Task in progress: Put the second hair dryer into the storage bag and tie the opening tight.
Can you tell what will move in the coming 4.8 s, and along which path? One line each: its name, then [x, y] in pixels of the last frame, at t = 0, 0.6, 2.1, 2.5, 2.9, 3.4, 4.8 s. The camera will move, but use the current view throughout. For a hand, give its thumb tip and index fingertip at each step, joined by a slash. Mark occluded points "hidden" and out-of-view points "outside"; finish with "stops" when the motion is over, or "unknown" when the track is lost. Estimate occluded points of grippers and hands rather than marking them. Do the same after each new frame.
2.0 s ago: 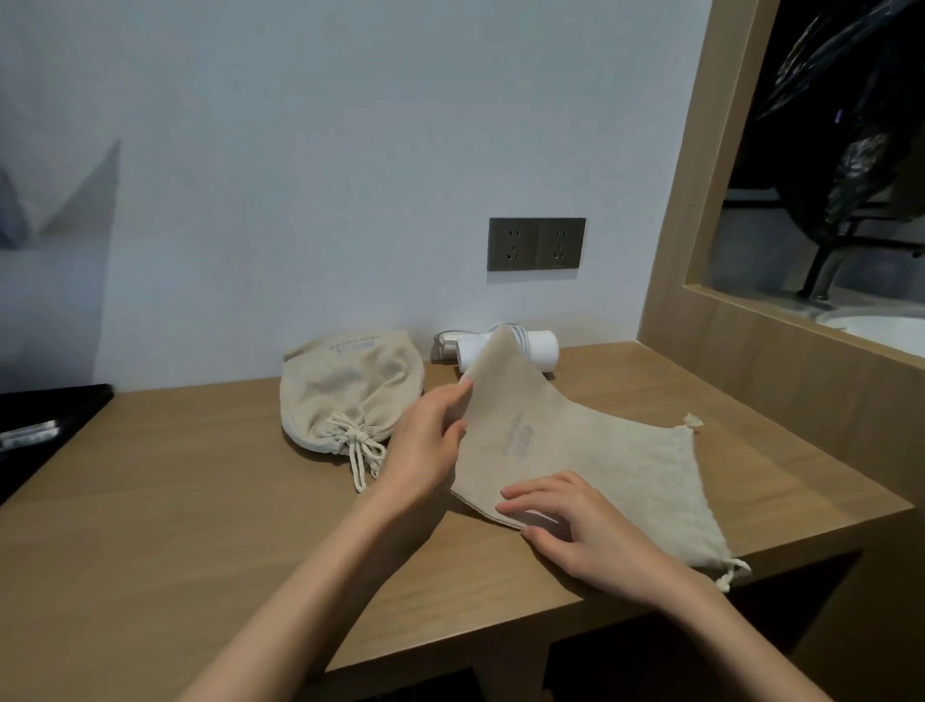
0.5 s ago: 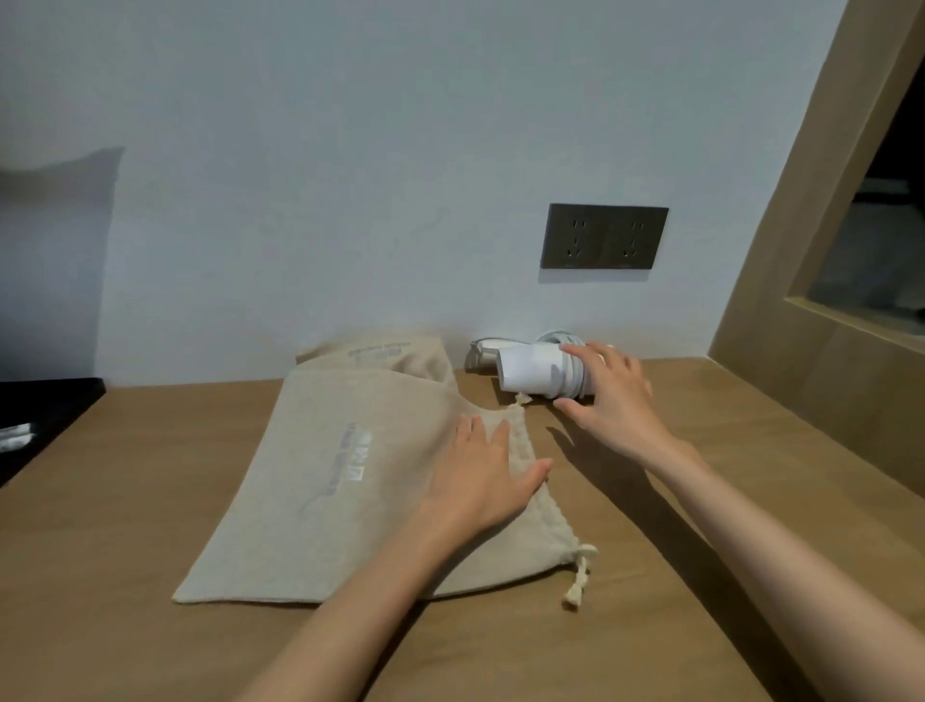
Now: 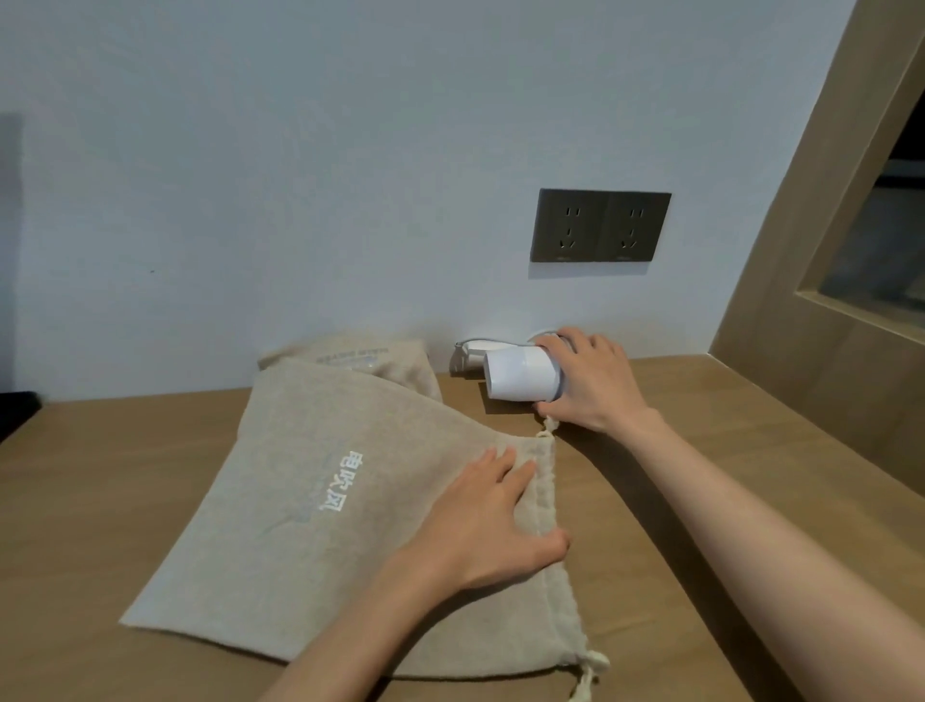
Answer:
beige drawstring storage bag: [369, 514] [459, 528] [547, 546] [603, 528] [607, 516] [603, 488] [585, 495]
white hair dryer with wrapped cord: [538, 372] [633, 405] [782, 482] [806, 481] [826, 495] [901, 582] [727, 597]
left hand: [572, 531]/[535, 447] [648, 671]/[673, 567] [683, 662]/[684, 585] [681, 643]/[706, 593] [671, 612]/[685, 534] [641, 465]/[639, 484] [669, 477]/[666, 462]
right hand: [533, 406]/[537, 341] [615, 448]/[639, 376] [763, 541]/[798, 441] [779, 525]/[828, 441] [802, 564]/[856, 474] [884, 662]/outside [699, 647]/[732, 499]

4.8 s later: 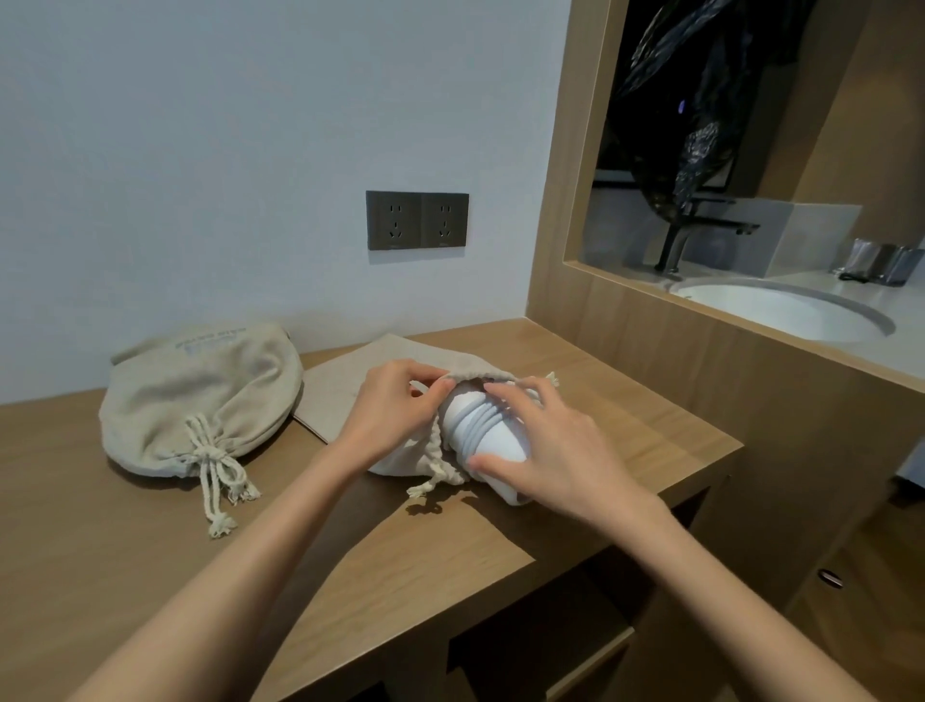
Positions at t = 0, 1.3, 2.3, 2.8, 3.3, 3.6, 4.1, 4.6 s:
beige drawstring storage bag: [405, 398] [396, 386] [402, 374] [396, 371] [380, 375] [375, 371] [382, 369] [383, 371]
white hair dryer with wrapped cord: [477, 424] [435, 426] [452, 406] [407, 424] [397, 429] hidden hidden hidden
left hand: [453, 373]/[457, 367] [390, 451]/[387, 449] [378, 457]/[374, 454] [362, 447]/[353, 446] [363, 456]/[356, 452] [362, 454]/[358, 451] [365, 462]/[358, 457] [322, 437]/[317, 434]
right hand: [467, 459]/[486, 375] [417, 429]/[469, 407] [401, 429]/[414, 433] [405, 440]/[384, 387] [385, 429]/[362, 374] [375, 428]/[354, 363] [368, 417]/[317, 383] [356, 426]/[316, 368]

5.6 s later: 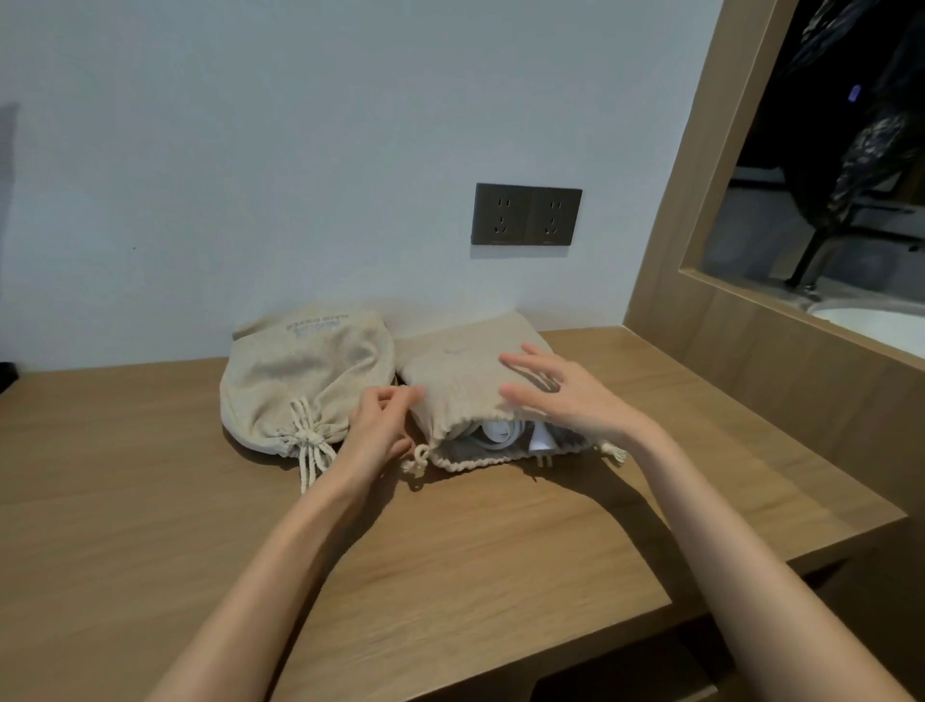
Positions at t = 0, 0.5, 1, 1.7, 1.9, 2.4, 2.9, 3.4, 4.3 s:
beige drawstring storage bag: [477, 388] [490, 385] [509, 384] [515, 373] [514, 376] [492, 369] [489, 369] [504, 376] [501, 319]
white hair dryer with wrapped cord: [500, 430] [501, 434] [506, 438] [496, 419] [495, 414] [505, 416] [515, 419] [524, 422] [537, 242]
left hand: [427, 394]/[419, 398] [430, 362]/[445, 389] [437, 370]/[430, 366] [473, 404]/[451, 415] [460, 416]/[458, 426] [476, 423]/[475, 438] [473, 425]/[473, 434] [489, 425]/[463, 407] [375, 218]/[404, 206]
right hand: [497, 388]/[494, 353] [536, 350]/[534, 374] [577, 342]/[572, 359] [479, 431]/[470, 368] [471, 421]/[465, 365] [482, 427]/[465, 363] [468, 410]/[469, 352] [532, 447]/[554, 363] [544, 267]/[561, 227]

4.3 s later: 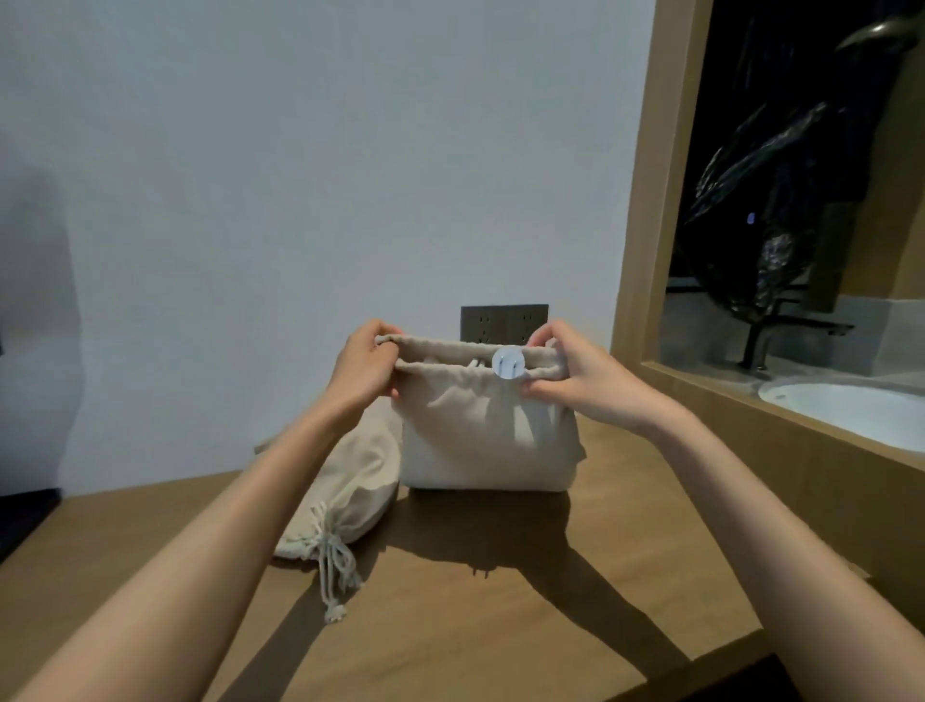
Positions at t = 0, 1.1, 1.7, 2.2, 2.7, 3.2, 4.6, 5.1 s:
beige drawstring storage bag: [484, 423] [479, 403] [497, 380] [486, 416] [484, 394] [514, 496] [486, 509] [488, 508]
white hair dryer with wrapped cord: [506, 363] [501, 291] [487, 281] hidden hidden hidden hidden hidden
left hand: [383, 351]/[404, 341] [384, 288]/[404, 270] [382, 280]/[397, 274] [383, 301]/[397, 283] [410, 305]/[420, 293] [449, 465]/[452, 484] [507, 550]/[470, 524] [489, 547]/[449, 485]
right hand: [512, 382]/[523, 351] [546, 245]/[566, 238] [540, 266]/[552, 301] [550, 239]/[558, 284] [564, 275]/[569, 310] [558, 428]/[558, 461] [484, 496]/[486, 496] [479, 506]/[462, 490]

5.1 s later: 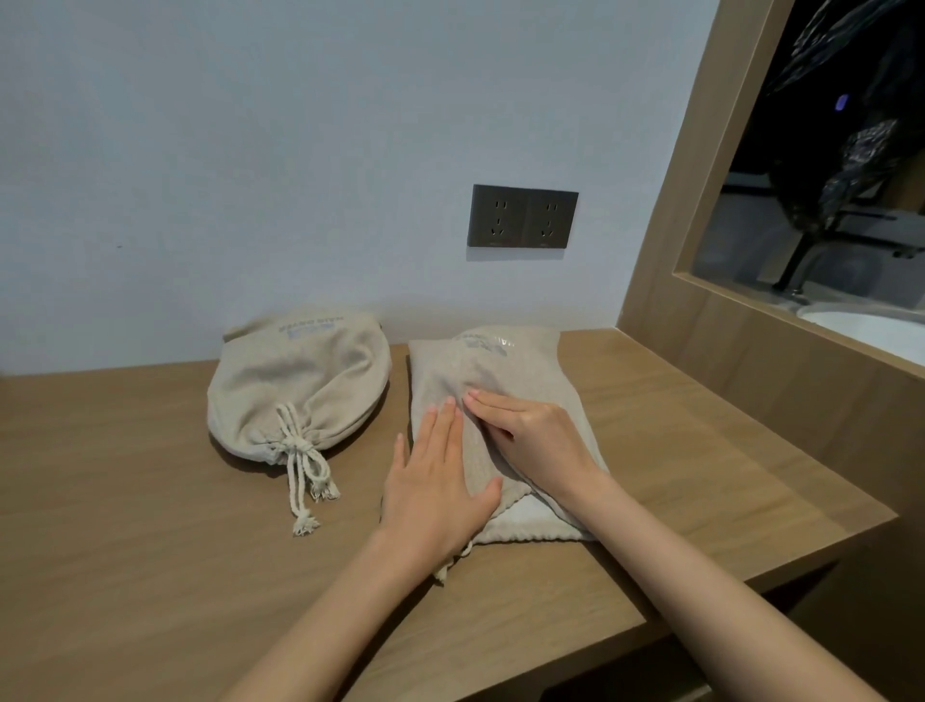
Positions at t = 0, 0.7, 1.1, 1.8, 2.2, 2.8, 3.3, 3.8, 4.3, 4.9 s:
beige drawstring storage bag: [494, 423] [495, 415] [490, 417] [482, 413] [477, 417] [486, 419] [494, 413] [493, 412] [500, 406] [492, 400]
left hand: [493, 465]/[451, 394] [476, 458]/[462, 404] [486, 502]/[473, 451] [370, 431]/[386, 427] [351, 423]/[365, 434] [315, 412]/[314, 428] [333, 436]/[328, 448] [563, 508]/[584, 443] [596, 515]/[590, 492] [509, 488]/[505, 486]
right hand: [483, 419]/[465, 400] [494, 420]/[470, 410] [494, 458]/[480, 438] [530, 470]/[512, 452] [491, 476]/[509, 463] [379, 455]/[376, 456] [467, 481]/[452, 451] [581, 515]/[607, 493] [618, 513]/[611, 511] [653, 501]/[647, 504]

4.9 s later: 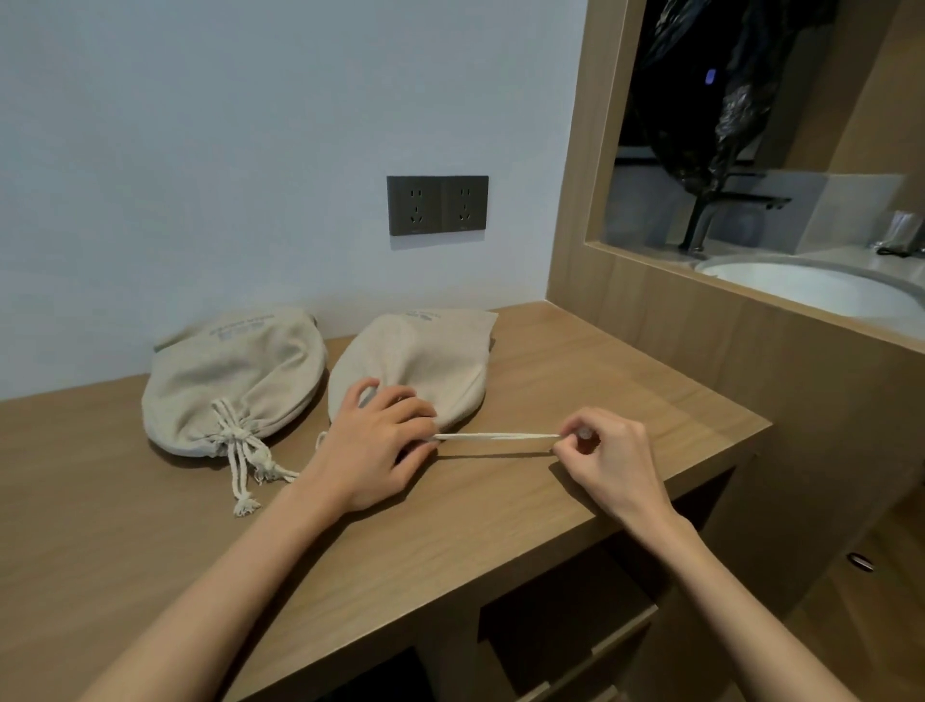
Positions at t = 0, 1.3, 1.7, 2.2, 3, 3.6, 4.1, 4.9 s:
beige drawstring storage bag: [415, 371] [406, 366] [410, 367] [413, 371] [416, 358] [422, 350] [430, 365] [424, 369]
left hand: [435, 445]/[436, 445] [361, 390]/[315, 441] [303, 417]/[288, 436] [367, 434]/[354, 427] [374, 381]/[398, 412] [330, 337]/[340, 358] [375, 336]/[381, 379] [424, 394]/[400, 408]
right hand: [564, 438]/[559, 442] [450, 397]/[462, 448] [508, 401]/[520, 420] [488, 413]/[500, 400] [462, 379]/[473, 420] [511, 339]/[520, 373] [494, 349]/[500, 380] [448, 385]/[457, 409]

